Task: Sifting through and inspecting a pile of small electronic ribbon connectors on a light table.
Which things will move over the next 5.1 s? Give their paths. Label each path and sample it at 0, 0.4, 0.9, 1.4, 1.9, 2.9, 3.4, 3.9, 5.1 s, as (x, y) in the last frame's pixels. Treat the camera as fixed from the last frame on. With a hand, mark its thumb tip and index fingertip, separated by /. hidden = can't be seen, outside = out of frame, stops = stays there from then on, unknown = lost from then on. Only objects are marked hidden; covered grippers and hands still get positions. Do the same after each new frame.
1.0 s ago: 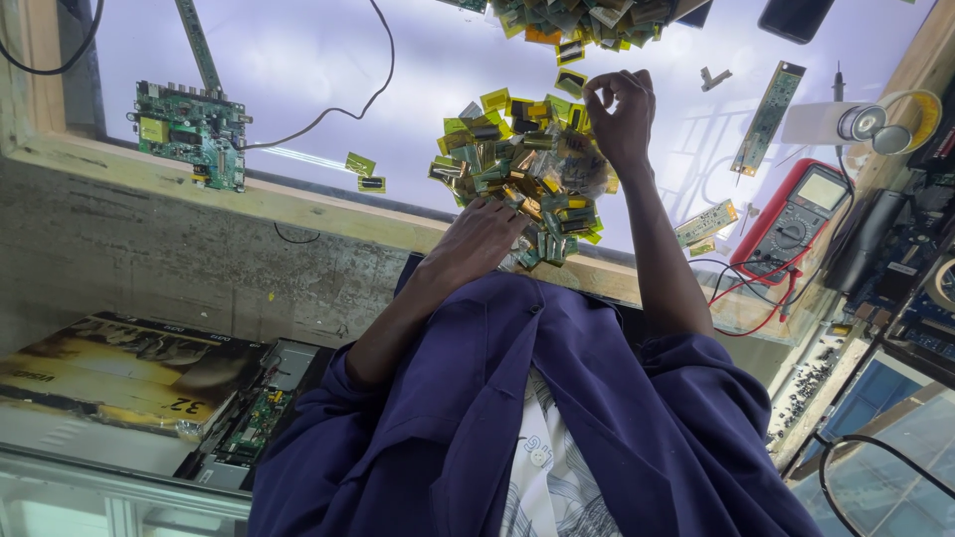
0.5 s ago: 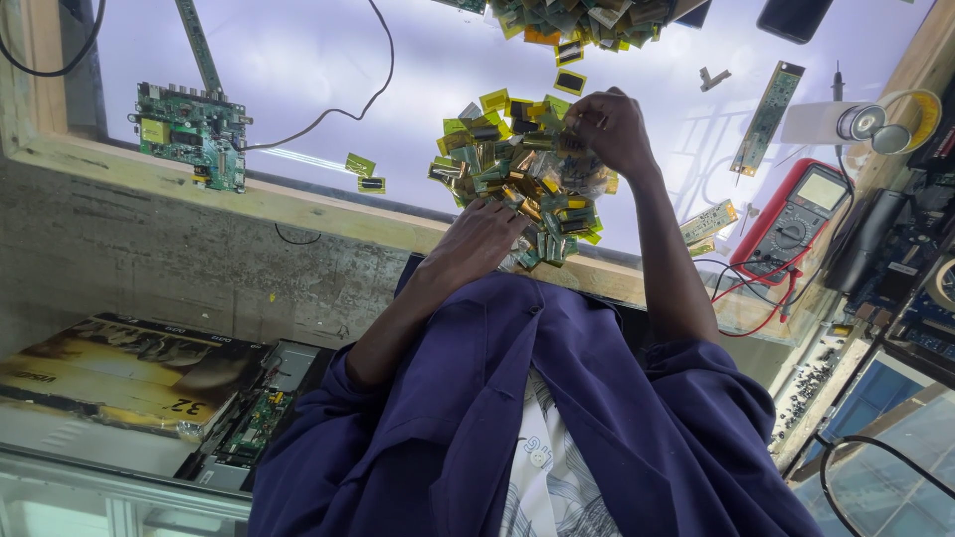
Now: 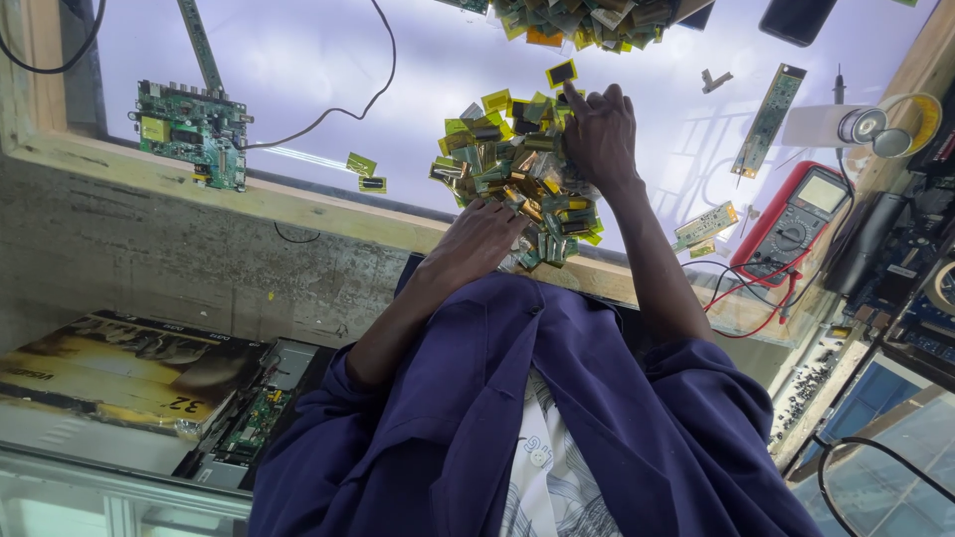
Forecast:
clear plastic bag: hidden hidden (547, 56) (579, 142) (569, 189) (529, 201) stops
yellow ribbon connector with black strip: (561, 73) (554, 96) (554, 96) (554, 96) (554, 96) (554, 96) hidden hidden hidden
orange ribbon connector: (545, 37) (545, 37) (545, 37) (545, 37) (545, 37) (545, 37) (549, 96) hidden hidden
left hand: (506, 234)/(525, 221) (507, 234)/(524, 222) (510, 235)/(528, 219) (521, 198)/(534, 186) (517, 198)/(518, 167) (492, 147)/(505, 110) (499, 153)/(512, 118) (514, 143)/(523, 104) (498, 141)/(505, 110)
right hand: (572, 117)/(567, 83) (568, 62)/(564, 65) (570, 55)/(568, 65) (604, 149)/(595, 158) (607, 222)/(601, 223) (548, 134)/(543, 112) (552, 122)/(551, 110) (550, 120)/(552, 104) (529, 102)/(521, 68)

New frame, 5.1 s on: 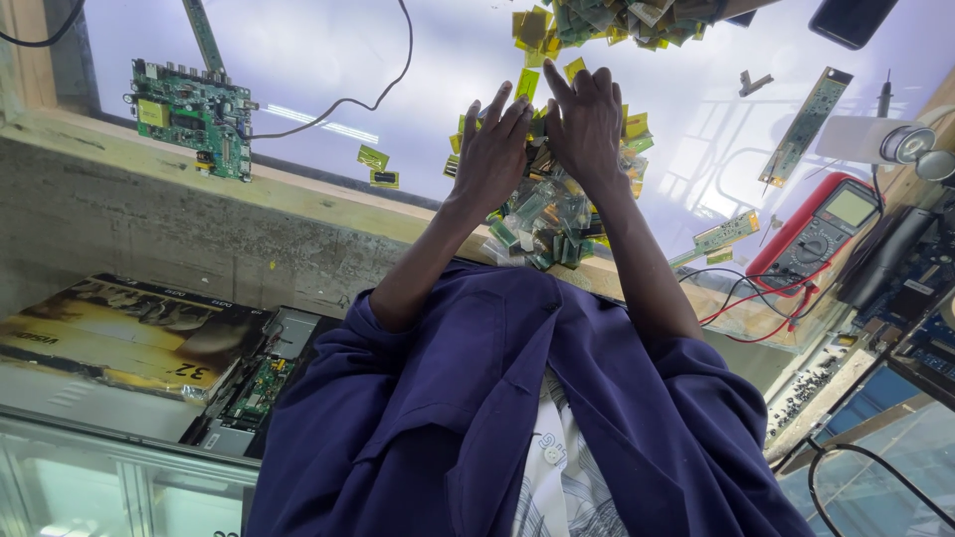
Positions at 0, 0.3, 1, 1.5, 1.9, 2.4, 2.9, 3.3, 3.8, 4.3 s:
amber yellow ribbon connector: (531, 28) (531, 28) (531, 28) (531, 28) (531, 28) (531, 28) (531, 28) (527, 50) (527, 72) (528, 84)
left hand: (520, 140)/(529, 108) (519, 149)/(529, 117) (515, 151)/(532, 110) (511, 125)/(532, 74) (518, 126)/(532, 74) (518, 131)/(539, 88) (510, 130)/(523, 82) (506, 123)/(525, 75) (506, 135)/(526, 99) (500, 138)/(527, 111)
right hand: (556, 100)/(550, 64) (561, 105)/(549, 68) (566, 105)/(552, 73) (571, 119)/(555, 93) (570, 99)/(555, 55) (565, 111)/(550, 85) (557, 106)/(540, 65) (564, 118)/(549, 85) (563, 102)/(550, 58) (557, 99)/(540, 57)

